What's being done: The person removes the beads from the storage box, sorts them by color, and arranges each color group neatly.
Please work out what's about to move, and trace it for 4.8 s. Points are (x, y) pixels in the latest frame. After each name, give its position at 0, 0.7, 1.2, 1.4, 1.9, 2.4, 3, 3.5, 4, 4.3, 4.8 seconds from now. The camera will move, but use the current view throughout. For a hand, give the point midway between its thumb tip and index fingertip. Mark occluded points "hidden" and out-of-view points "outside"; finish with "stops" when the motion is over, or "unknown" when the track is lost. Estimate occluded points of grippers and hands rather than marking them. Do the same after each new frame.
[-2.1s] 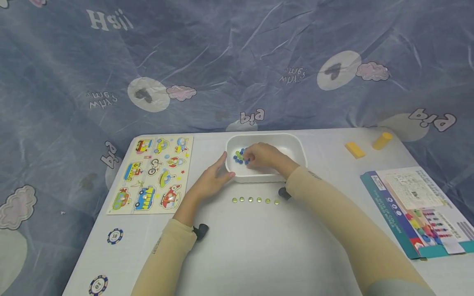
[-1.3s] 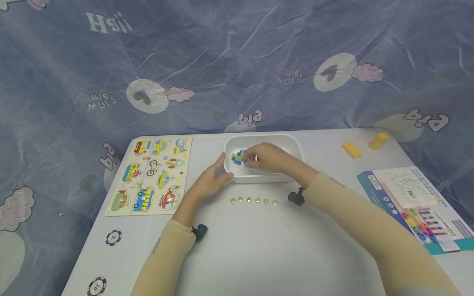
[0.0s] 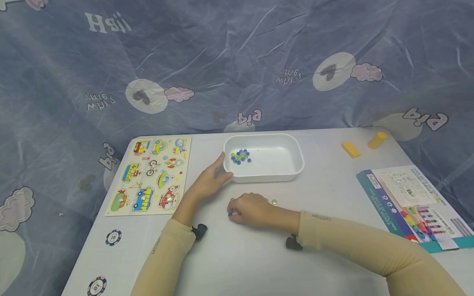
dark blue glass bead: (249, 160) (249, 160) (249, 160) (249, 160) (249, 161) (251, 158) (249, 180) (240, 211) (238, 213) stops
right hand: (235, 217) (241, 203) (259, 165) (257, 161) (254, 163) (256, 160) (254, 184) (245, 213) (242, 216) (244, 214) (262, 178)

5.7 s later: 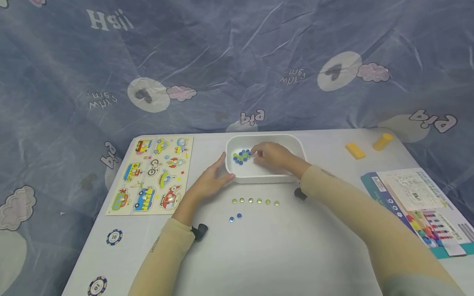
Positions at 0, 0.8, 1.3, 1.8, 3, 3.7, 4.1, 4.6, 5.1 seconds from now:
green glass bead: hidden (249, 156) (252, 156) (273, 167) (286, 201) stops
right hand: (258, 157) (253, 161) (256, 158) (278, 171) (292, 202) (285, 168) (269, 160) (260, 163) (257, 165)

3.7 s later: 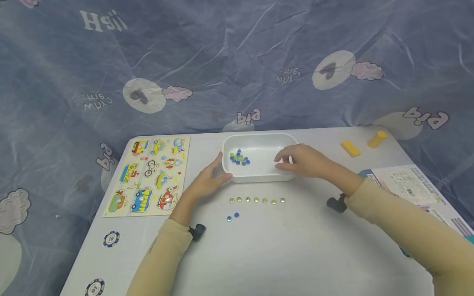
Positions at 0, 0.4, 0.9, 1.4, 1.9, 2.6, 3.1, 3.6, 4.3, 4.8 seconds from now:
dark blue glass bead: (248, 161) (248, 161) (248, 161) (248, 162) (251, 161) (256, 185) (247, 212) (244, 215) stops
right hand: (281, 166) (265, 160) (256, 162) (253, 164) (256, 163) (261, 188) (252, 214) (249, 217) (251, 212) (262, 173)

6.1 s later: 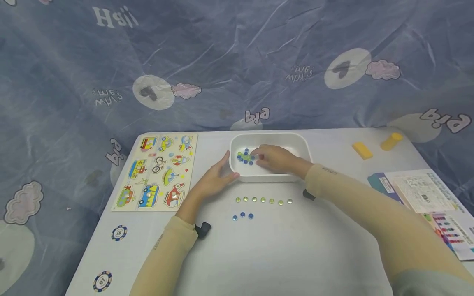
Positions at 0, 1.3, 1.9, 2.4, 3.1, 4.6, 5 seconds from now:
light blue glass bead: (253, 157) (266, 188) (261, 217) stops
right hand: (259, 160) (271, 191) (266, 220) (264, 221) (268, 186) (259, 158) (262, 160)

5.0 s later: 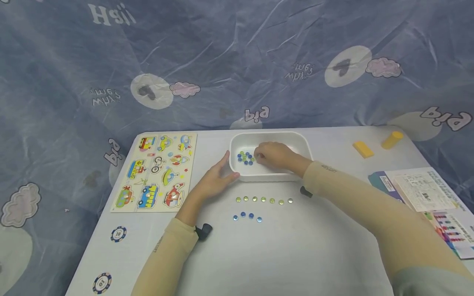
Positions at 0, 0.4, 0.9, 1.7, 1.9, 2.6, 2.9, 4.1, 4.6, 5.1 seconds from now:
green glass bead: (256, 156) (262, 156) (291, 183) (301, 201) stops
light blue glass bead: hidden hidden hidden hidden hidden hidden hidden (252, 161) (262, 166) (270, 201)
right hand: (262, 159) (267, 159) (297, 190) (306, 204) (306, 203) (298, 189) (282, 169) (257, 165) (266, 169) (276, 204)

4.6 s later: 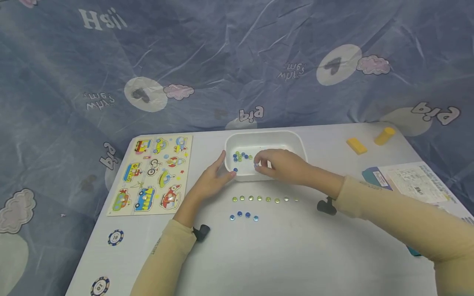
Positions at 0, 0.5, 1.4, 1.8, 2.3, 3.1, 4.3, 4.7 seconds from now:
light blue glass bead: (256, 165) (265, 199) (264, 214) (266, 215) (265, 219) stops
dark blue glass bead: hidden hidden hidden hidden hidden hidden (245, 160) (265, 177)
right hand: (261, 168) (271, 202) (270, 218) (271, 218) (271, 179) (256, 173) (250, 164) (271, 181)

